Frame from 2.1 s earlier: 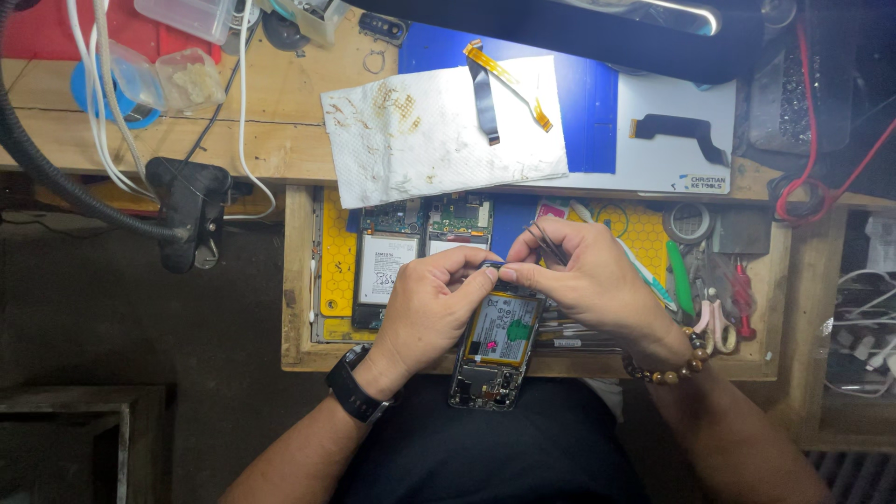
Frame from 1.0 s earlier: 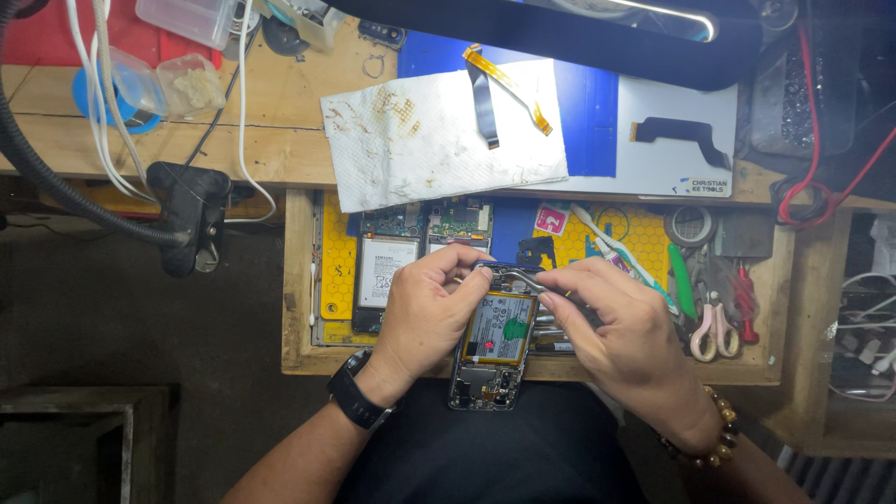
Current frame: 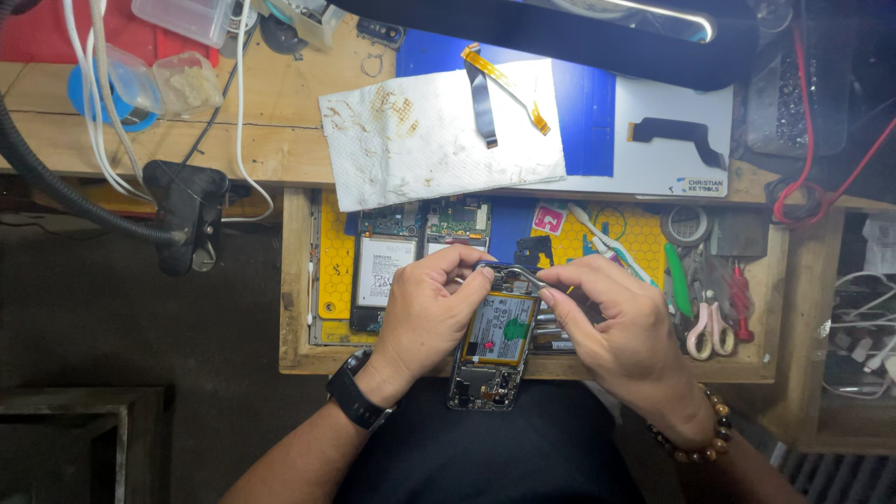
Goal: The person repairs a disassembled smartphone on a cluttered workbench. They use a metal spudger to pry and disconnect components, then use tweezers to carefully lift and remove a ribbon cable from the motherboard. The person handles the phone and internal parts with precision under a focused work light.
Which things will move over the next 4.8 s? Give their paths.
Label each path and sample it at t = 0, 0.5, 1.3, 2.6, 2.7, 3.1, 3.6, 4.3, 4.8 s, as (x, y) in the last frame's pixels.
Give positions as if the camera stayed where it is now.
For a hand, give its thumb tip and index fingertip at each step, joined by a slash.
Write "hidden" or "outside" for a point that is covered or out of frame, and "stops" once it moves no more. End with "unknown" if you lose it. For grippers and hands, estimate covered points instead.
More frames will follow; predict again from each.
right hand: (547, 298)/(546, 277) (545, 297)/(541, 280) (543, 296)/(542, 280) (541, 293)/(531, 286) (540, 292)/(530, 285) (539, 293)/(528, 285) (543, 295)/(532, 285) (550, 293)/(546, 276) (546, 281)/(545, 266)

